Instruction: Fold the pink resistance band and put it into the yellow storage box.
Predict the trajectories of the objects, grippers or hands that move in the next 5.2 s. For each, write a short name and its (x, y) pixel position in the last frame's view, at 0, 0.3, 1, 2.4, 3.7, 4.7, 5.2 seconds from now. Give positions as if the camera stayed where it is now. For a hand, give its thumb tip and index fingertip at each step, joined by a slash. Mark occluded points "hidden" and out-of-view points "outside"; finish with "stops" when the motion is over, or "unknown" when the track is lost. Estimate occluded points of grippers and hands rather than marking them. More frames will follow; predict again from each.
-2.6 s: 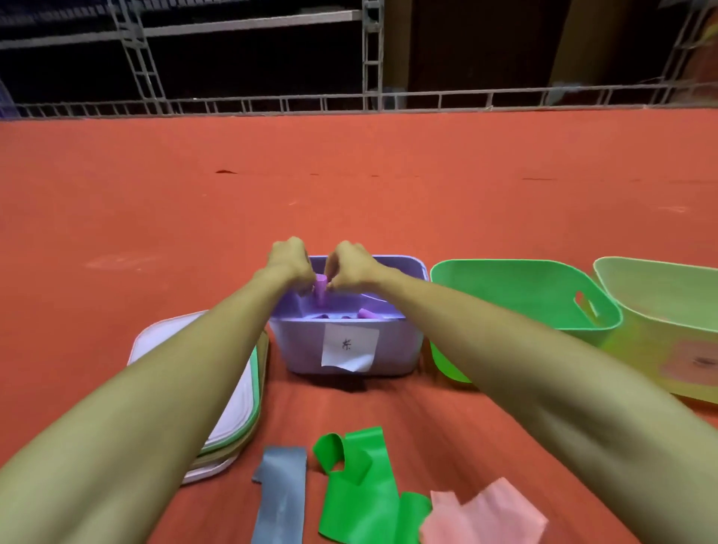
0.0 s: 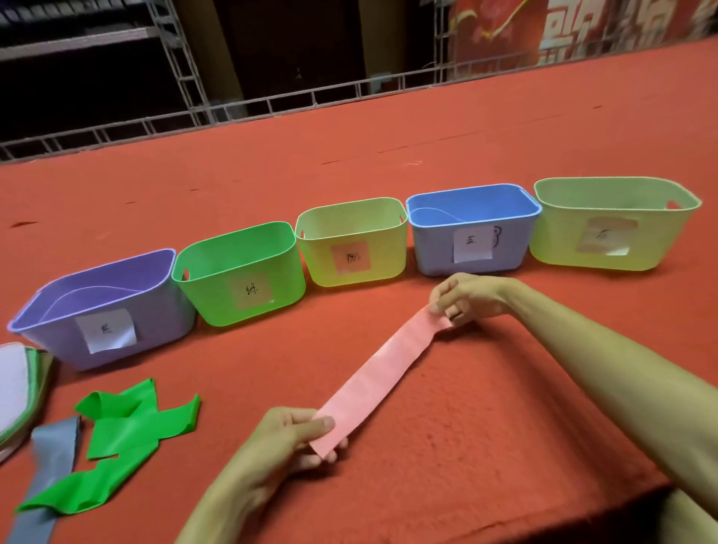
pink resistance band: (377, 379) (398, 387) (399, 408) (400, 406) (401, 407) (398, 395) (397, 389)
left hand: (341, 428)/(347, 439) (411, 456)/(429, 479) (367, 314)/(369, 314) (369, 304)/(375, 313) (371, 311)/(377, 316) stops

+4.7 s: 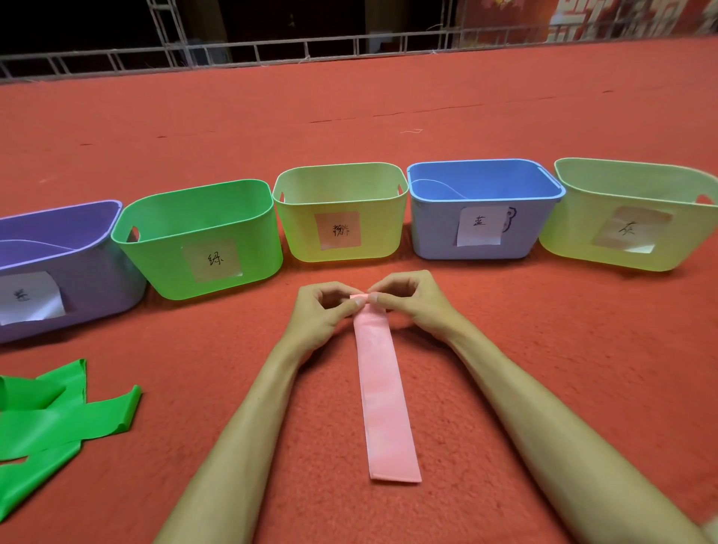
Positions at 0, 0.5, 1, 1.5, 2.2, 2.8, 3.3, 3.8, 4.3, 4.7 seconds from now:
pink resistance band: (383, 390) (381, 384) (382, 377) (382, 370) (380, 360) (380, 357) (380, 351) (378, 343) (377, 334) (374, 333)

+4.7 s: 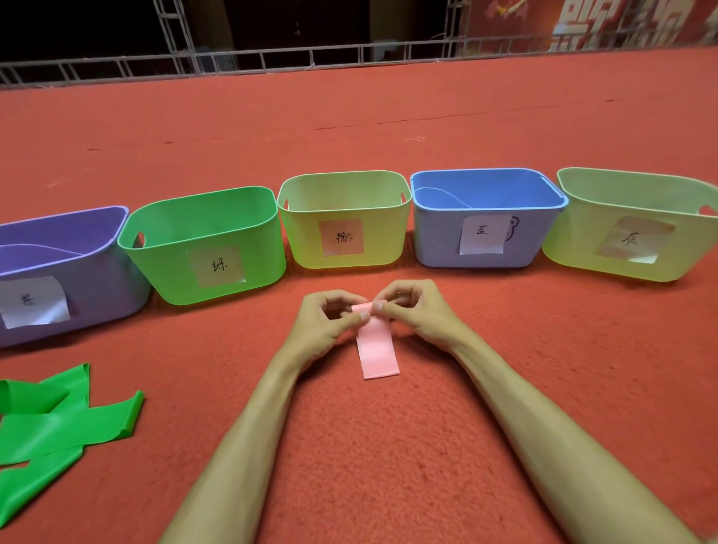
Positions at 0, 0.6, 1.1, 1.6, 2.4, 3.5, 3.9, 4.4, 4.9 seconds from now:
pink resistance band: (376, 341) (372, 337) (367, 328) (369, 321) (363, 309) (334, 178) (349, 194) (355, 205) hidden
left hand: (366, 317)/(367, 306) (371, 321)/(368, 307) (365, 319)/(364, 305) (364, 317)/(365, 307) (365, 321)/(363, 307) (336, 187)/(335, 179) (349, 202)/(347, 196) (354, 218)/(352, 211) (271, 186)/(268, 181)
right hand: (375, 306)/(377, 308) (375, 310)/(376, 308) (370, 306)/(371, 312) (373, 310)/(370, 303) (370, 309)/(370, 310) (339, 183)/(335, 170) (353, 201)/(353, 191) (354, 222)/(358, 212) (327, 156)/(343, 159)

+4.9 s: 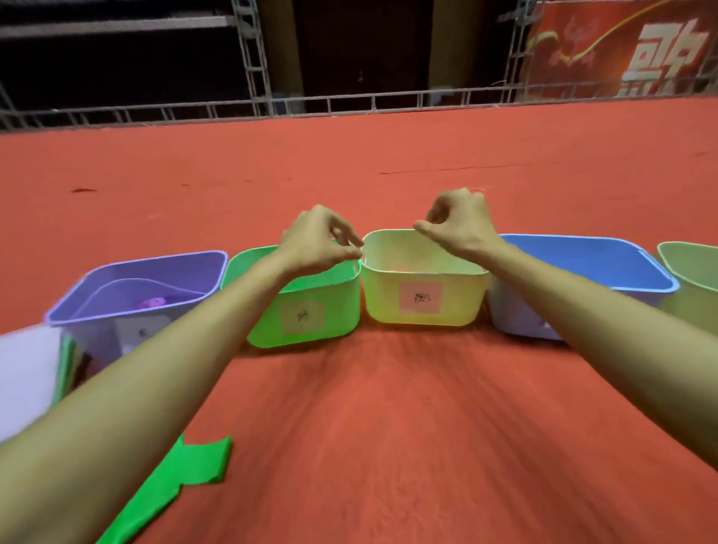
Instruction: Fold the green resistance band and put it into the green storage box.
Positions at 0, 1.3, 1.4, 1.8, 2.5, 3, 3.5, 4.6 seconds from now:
green resistance band: (200, 462) (305, 416) (354, 414) (438, 524) (428, 524) (431, 518) (431, 520) (432, 513)
left hand: (364, 253)/(361, 248) (327, 475)/(337, 474) (373, 526)/(381, 524) outside (410, 374)/(411, 382) (415, 364)/(412, 384) (415, 377)/(417, 380) (416, 383)/(420, 395)
right hand: (416, 226)/(433, 229) (339, 262)/(339, 256) (380, 257)/(386, 252) (426, 381)/(432, 380) (424, 379)/(423, 379) (425, 378)/(423, 375) (424, 376)/(425, 385) (425, 384)/(427, 382)

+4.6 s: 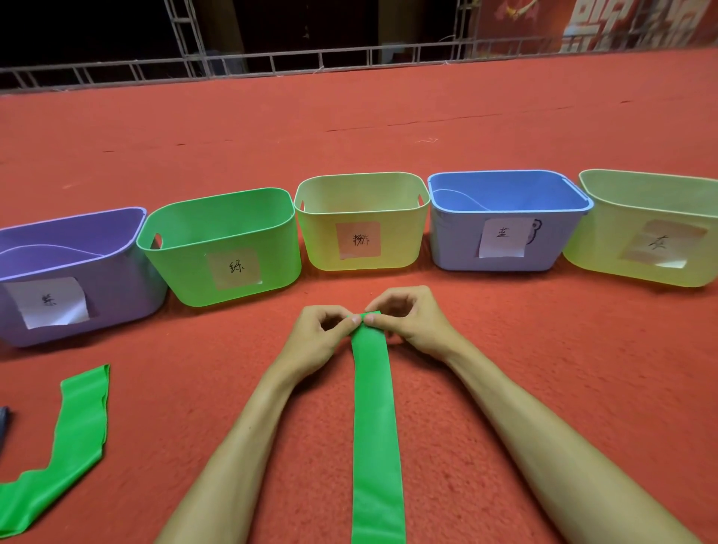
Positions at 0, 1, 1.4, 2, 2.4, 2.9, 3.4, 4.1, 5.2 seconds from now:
green resistance band: (376, 431) (374, 426) (373, 418) (369, 406) (367, 396) (365, 388) (364, 376) (359, 363) (362, 352)

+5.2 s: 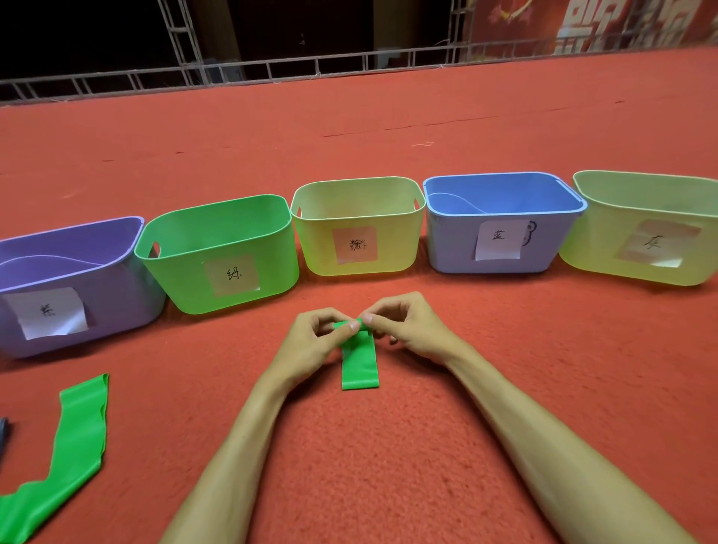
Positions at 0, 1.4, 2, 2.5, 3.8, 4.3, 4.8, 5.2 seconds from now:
green resistance band: (359, 357) (357, 338) (353, 321) (338, 312) (242, 252) hidden hidden hidden
green resistance band: (67, 472) (67, 472) (67, 472) (67, 472) (67, 472) (67, 472) (62, 481) (10, 400)
left hand: (357, 322)/(358, 328) (360, 336)/(356, 328) (353, 334)/(350, 320) (339, 318)/(328, 314) (249, 256)/(245, 247) (77, 260)/(65, 255) outside (94, 470)/(69, 421)
right hand: (365, 317)/(361, 323) (365, 324)/(363, 324) (365, 328)/(365, 323) (346, 312)/(341, 301) (251, 252)/(253, 242) (127, 239)/(140, 249) (91, 395)/(108, 393) (64, 327)/(45, 339)

